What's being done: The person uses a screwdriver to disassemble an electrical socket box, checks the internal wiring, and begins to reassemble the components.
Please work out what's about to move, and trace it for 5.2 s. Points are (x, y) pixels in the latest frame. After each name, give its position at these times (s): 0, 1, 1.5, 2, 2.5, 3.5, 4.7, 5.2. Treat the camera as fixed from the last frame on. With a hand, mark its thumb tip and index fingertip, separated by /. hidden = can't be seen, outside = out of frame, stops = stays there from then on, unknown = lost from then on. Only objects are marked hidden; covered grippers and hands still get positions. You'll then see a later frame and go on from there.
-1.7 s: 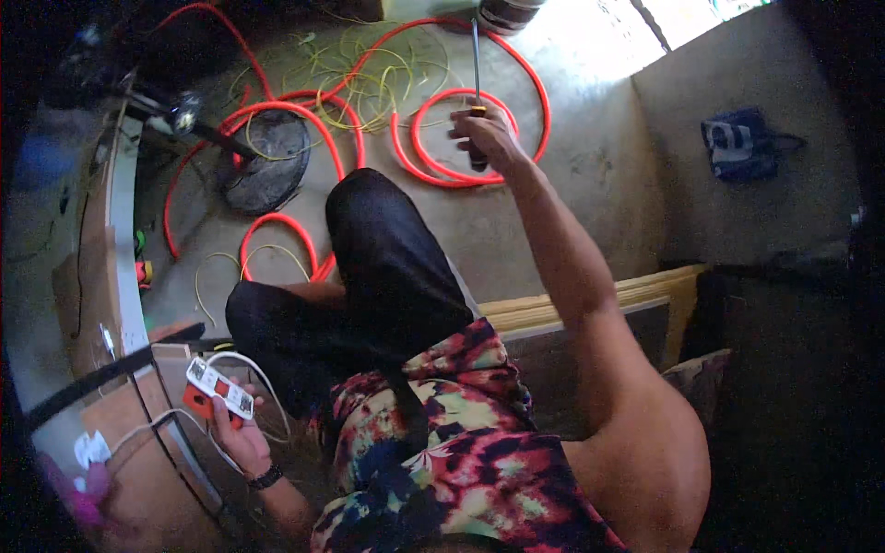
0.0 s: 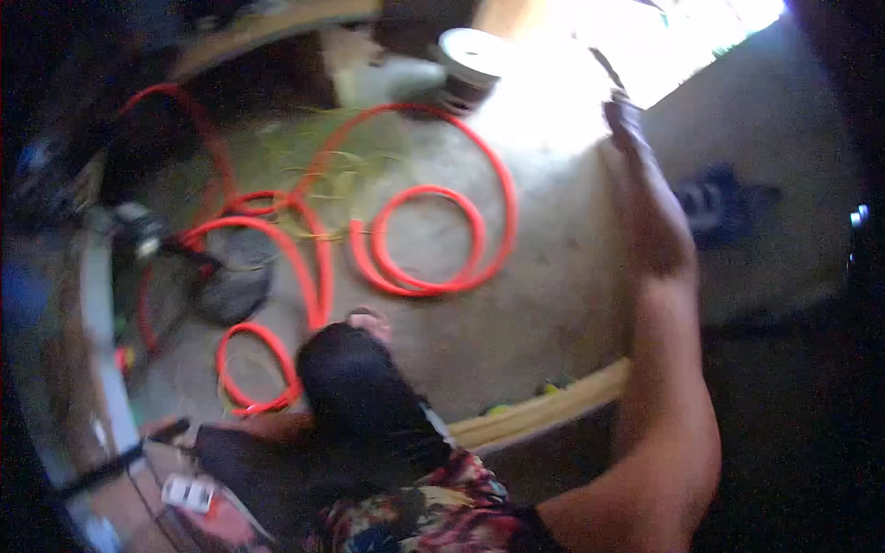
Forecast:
screwdriver with black and yellow handle: (617, 88) (252, 487) (251, 490) (267, 494) (278, 501) (279, 494) hidden (206, 496)
orange plastic socket box: (202, 506) (221, 498) (233, 501) (238, 494) (239, 501) (234, 492) (227, 493) outside
white socket faceplate with cord: (187, 492) (230, 488) (242, 492) (249, 484) (249, 493) (246, 486) (235, 485) outside
left hand: (180, 507)/(175, 487) (235, 502)/(227, 486) (243, 504)/(237, 488) (253, 498)/(249, 484) (249, 504)/(243, 487) (246, 497)/(246, 483) (232, 495)/(246, 483) outside
right hand: (625, 104)/(621, 94) (264, 507)/(261, 498) (265, 513)/(265, 505) (280, 517)/(277, 511) (279, 517)/(274, 508) (284, 511)/(274, 504) (287, 496)/(286, 495) (227, 503)/(228, 493)

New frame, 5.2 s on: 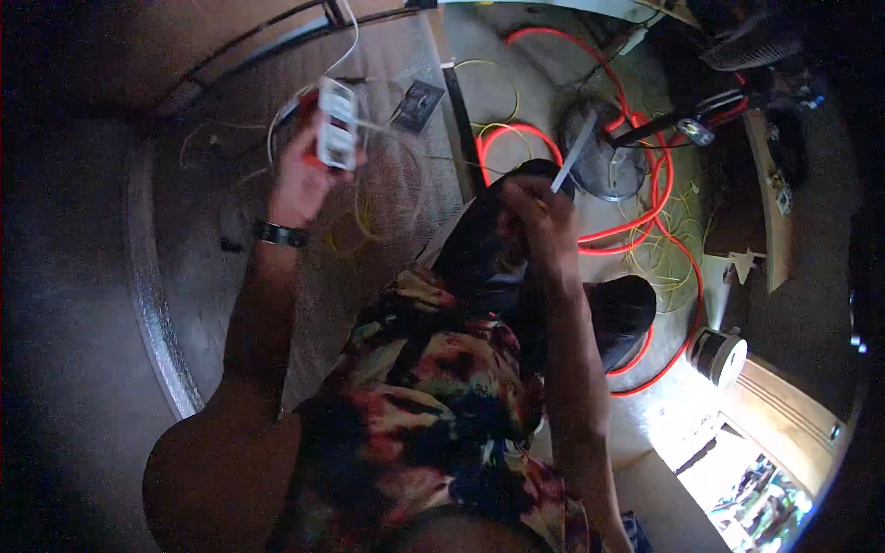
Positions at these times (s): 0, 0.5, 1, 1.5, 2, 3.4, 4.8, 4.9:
screwdriver with black and yellow handle: (556, 187) (424, 159) (370, 173) hidden hidden (393, 163) (588, 227) (585, 226)
orange plastic socket box: (314, 127) (241, 142) (271, 111) (399, 110) (402, 104) (251, 131) (482, 79) (482, 79)
white socket faceplate with cord: (336, 124) (262, 133) (300, 110) (426, 106) (433, 127) (270, 125) (500, 119) (500, 119)
left hand: (312, 122)/(341, 116) (237, 137)/(249, 117) (267, 108)/(286, 90) (389, 117)/(394, 99) (377, 99)/(395, 96) (271, 127)/(267, 105) (500, 119)/(506, 80) (500, 119)/(507, 80)
right hand: (508, 191)/(508, 190) (398, 180)/(409, 169) (417, 133)/(421, 120) (406, 124)/(436, 81) (413, 145)/(449, 80) (402, 185)/(401, 165) (597, 291)/(598, 263) (595, 290)/(596, 263)

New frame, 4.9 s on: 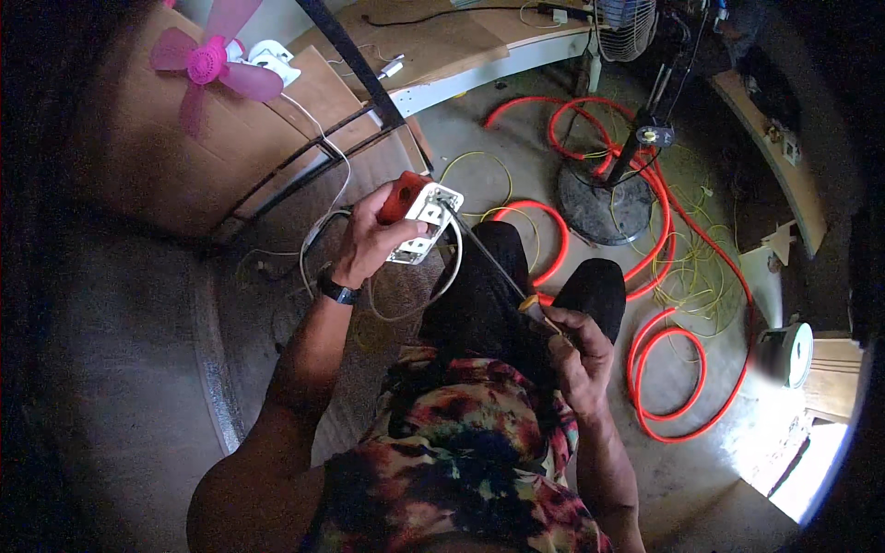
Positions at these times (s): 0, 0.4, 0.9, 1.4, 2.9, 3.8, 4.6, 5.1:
screwdriver with black and yellow handle: (514, 288) (512, 280) (507, 277) (507, 277) (493, 270) (480, 215) (460, 222) (478, 236)
orange plastic socket box: (402, 198) (397, 200) (387, 200) (387, 198) (382, 199) (417, 231) (407, 253) (414, 259)
white socket faceplate with cord: (427, 223) (419, 224) (411, 222) (411, 220) (406, 219) (436, 239) (422, 265) (428, 272)
left hand: (423, 224)/(426, 189) (415, 227)/(415, 192) (405, 228)/(406, 193) (404, 226)/(404, 190) (402, 227)/(401, 193) (428, 253)/(422, 224) (421, 279)/(417, 245) (426, 286)/(428, 258)
right hand: (556, 342)/(550, 317) (554, 337)/(550, 307) (555, 328)/(551, 291) (545, 327)/(546, 292) (519, 301)/(523, 280) (449, 242)/(453, 242) (437, 254)/(437, 250) (446, 255)/(447, 253)

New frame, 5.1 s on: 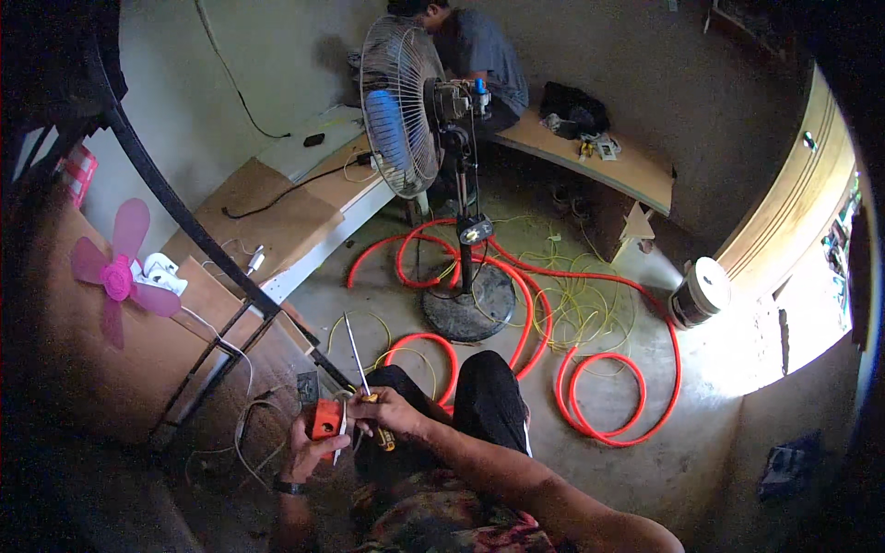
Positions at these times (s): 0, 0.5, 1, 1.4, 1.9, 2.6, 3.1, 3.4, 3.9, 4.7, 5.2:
screwdriver with black and yellow handle: (365, 387) (344, 400) (378, 379) (390, 380) (386, 388) (385, 384) (374, 391) (384, 395) (375, 397) (365, 396) (761, 420)
orange plastic socket box: (326, 423) (304, 435) (331, 413) (339, 409) (336, 410) (336, 408) (337, 424) (345, 423) (337, 429) (324, 428) (303, 427)
white socket faceplate with cord: (342, 429) (321, 441) (347, 420) (354, 417) (352, 418) (353, 416) (355, 432) (361, 427) (354, 432) (343, 437) (322, 439)
left hand: (345, 439)/(337, 418) (326, 454)/(315, 427) (351, 425)/(342, 410) (358, 424)/(347, 404) (353, 426)/(342, 406) (354, 426)/(344, 404) (360, 435)/(340, 403) (367, 435)/(349, 407) (361, 442)/(342, 411) (348, 437)/(332, 411) (324, 433)/(310, 419)
right hand: (349, 411)/(349, 409) (332, 429)/(332, 424) (359, 401)/(359, 400) (367, 400)/(365, 399) (365, 407)/(366, 404) (364, 403)/(364, 405) (357, 415)/(355, 414) (369, 412)/(367, 418) (359, 418)/(358, 417) (351, 422)/(351, 420) (718, 437)/(736, 384)

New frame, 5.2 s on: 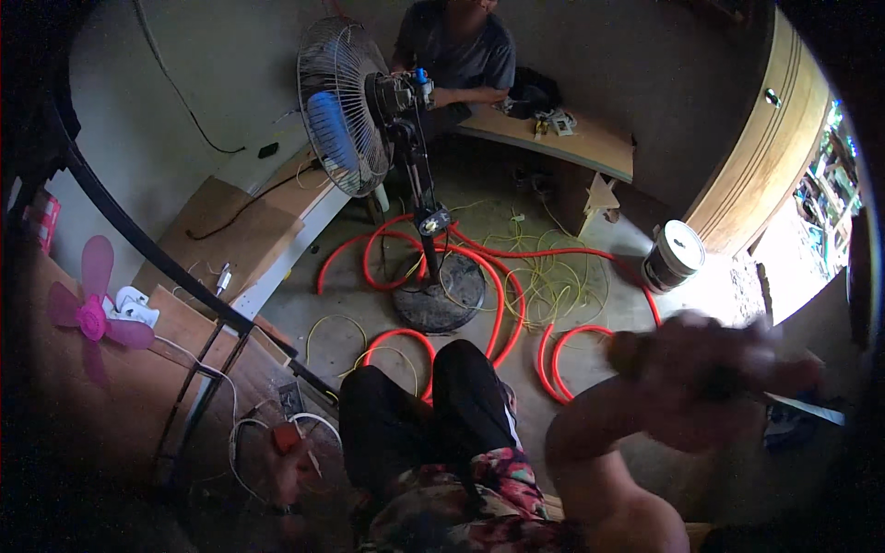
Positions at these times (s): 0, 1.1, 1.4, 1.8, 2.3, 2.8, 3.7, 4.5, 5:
screwdriver with black and yellow handle: (747, 390) (355, 420) (363, 415) (383, 413) (369, 430) (334, 417) (326, 452) (287, 479) (287, 479)
orange plastic socket box: (286, 440) (333, 444) (335, 441) (275, 444) (244, 462) (255, 462) (239, 454) (246, 448) (239, 473)
white socket faceplate with cord: (307, 449) (350, 443) (353, 443) (295, 448) (250, 454) (264, 454) (245, 445) (250, 436) (233, 461)
left hand: (308, 443)/(292, 431) (361, 462)/(336, 431) (351, 451)/(333, 432) (294, 441)/(271, 428) (242, 446)/(228, 448) (252, 450)/(236, 454) (231, 438)/(227, 440) (231, 437)/(226, 433) (220, 458)/(222, 454)
right hand: (701, 411)/(713, 353) (355, 435)/(359, 449) (362, 440)/(361, 439) (375, 433)/(373, 435) (369, 452)/(364, 449) (322, 429)/(319, 427) (329, 463)/(333, 453) (273, 452)/(257, 444) (314, 515)/(298, 513)

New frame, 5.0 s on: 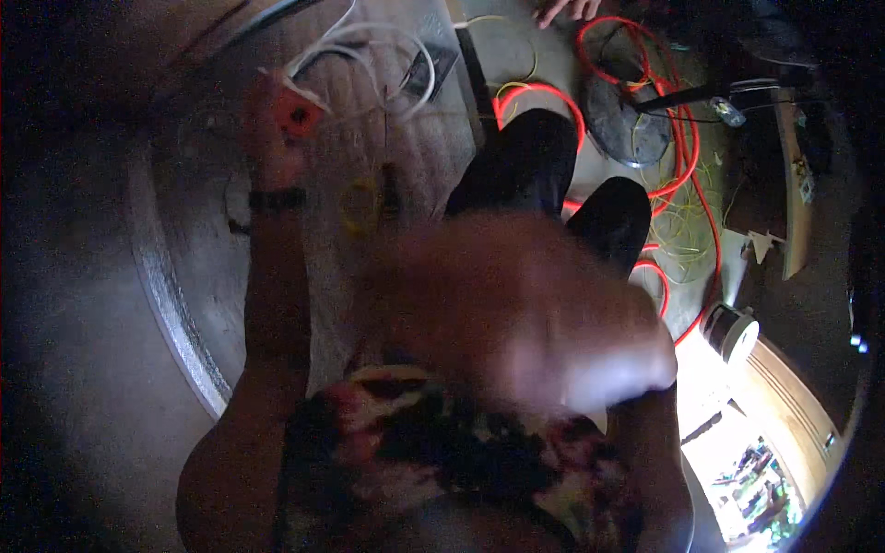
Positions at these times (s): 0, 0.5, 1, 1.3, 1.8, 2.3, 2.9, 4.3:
screwdriver with black and yellow handle: (390, 180) (392, 179) (625, 22) outside hidden hidden hidden hidden
orange plastic socket box: (292, 111) (249, 135) (291, 114) (355, 94) (381, 95) (365, 84) (317, 49) (345, 162)
white socket faceplate with cord: (297, 90) (251, 107) (293, 90) (376, 74) (403, 72) (432, 32) (664, 97) (551, 133)
left hand: (281, 79)/(287, 74) (221, 105)/(234, 100) (261, 88)/(282, 74) (351, 70)/(351, 53) (373, 71)/(380, 59) (319, 64)/(359, 57) (248, 49)/(313, 18) (370, 155)/(347, 126)
right hand: (473, 331)/(432, 300) (380, 175)/(395, 163) (625, 19)/(621, 24) outside (410, 108)/(413, 73) (469, 54)/(450, 42) (705, 161)/(649, 110) (633, 133)/(546, 133)

